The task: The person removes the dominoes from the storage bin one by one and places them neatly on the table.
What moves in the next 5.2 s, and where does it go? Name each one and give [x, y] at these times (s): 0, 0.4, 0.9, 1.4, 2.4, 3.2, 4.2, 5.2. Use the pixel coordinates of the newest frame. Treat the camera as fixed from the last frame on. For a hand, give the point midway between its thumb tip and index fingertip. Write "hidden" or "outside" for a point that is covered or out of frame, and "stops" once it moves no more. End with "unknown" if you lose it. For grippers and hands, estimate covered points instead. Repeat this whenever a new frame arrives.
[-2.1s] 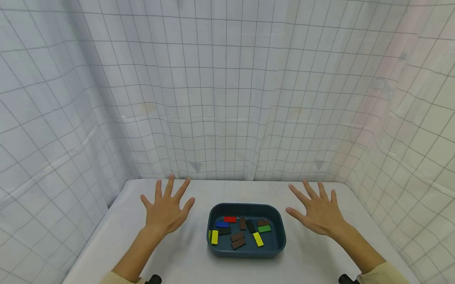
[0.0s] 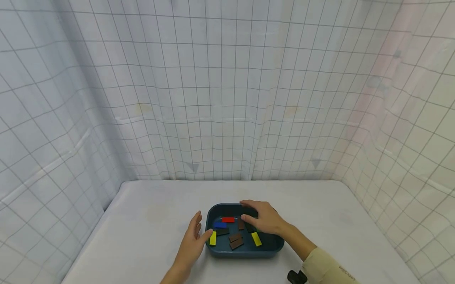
brown domino: [241, 225] [241, 225] [240, 223] [240, 222] [260, 211] [287, 212] [293, 219] [293, 218]
left hand: [199, 218] [202, 228] stops
right hand: [233, 209] [231, 215] [231, 222] [231, 226] [254, 206] [277, 205] [281, 214] [275, 201]

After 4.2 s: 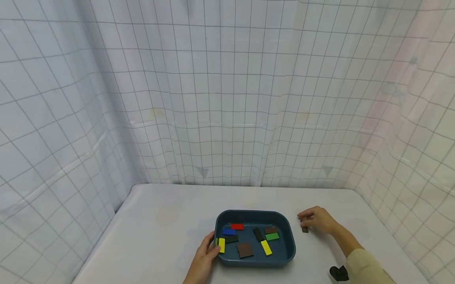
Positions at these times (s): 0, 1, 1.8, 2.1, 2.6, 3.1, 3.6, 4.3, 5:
brown domino: [244, 247] [244, 247] [244, 247] [244, 247] [244, 247] [244, 247] [244, 244] [248, 229] [267, 219]
right hand: [292, 221] [286, 207] [260, 214] [249, 221] [237, 237] [235, 245] [236, 246] [242, 231] [261, 221]

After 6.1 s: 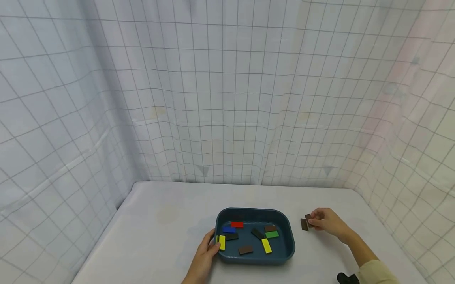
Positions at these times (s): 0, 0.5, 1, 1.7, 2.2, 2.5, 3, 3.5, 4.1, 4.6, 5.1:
brown domino: [245, 250] [245, 250] [245, 250] [245, 250] [245, 250] [245, 250] [245, 250] [245, 250] [245, 250] [246, 248] [245, 229]
right hand: [301, 220] [306, 225] [309, 225] [305, 220] [294, 216] [285, 214] [270, 214] [251, 224] [237, 247] [238, 248] [238, 229]

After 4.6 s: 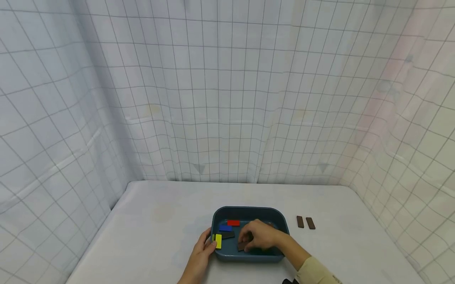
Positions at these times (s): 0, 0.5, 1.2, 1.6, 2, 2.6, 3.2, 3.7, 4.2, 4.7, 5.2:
brown domino: [242, 246] [241, 227] [255, 211] [278, 207] [296, 208] [314, 215] [319, 222] stops
right hand: [234, 246] [234, 228] [248, 211] [270, 205] [288, 205] [306, 215] [312, 220] [312, 220] [313, 217] [299, 209] [280, 208]

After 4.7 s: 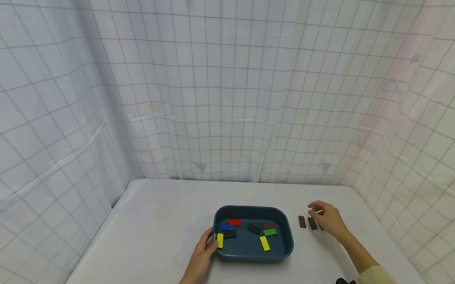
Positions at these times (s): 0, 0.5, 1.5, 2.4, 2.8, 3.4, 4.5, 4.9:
yellow domino: [264, 243] [264, 243] [264, 243] [264, 243] [260, 237] [268, 220] [324, 216] [329, 222]
right hand: [301, 209] [281, 207] [252, 228] [253, 241] [253, 233] [261, 214] [314, 209] [319, 216]

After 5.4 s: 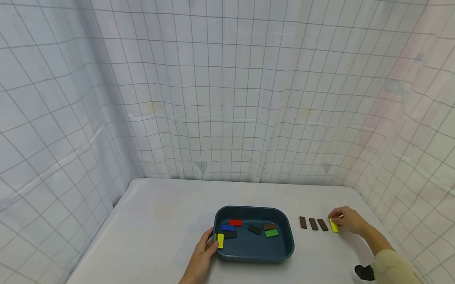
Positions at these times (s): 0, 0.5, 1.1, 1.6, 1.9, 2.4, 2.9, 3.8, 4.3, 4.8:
right hand: [323, 219] [319, 220] [320, 219] [316, 214] [312, 212] [302, 208] [288, 206] [260, 217] [258, 226] [256, 227]

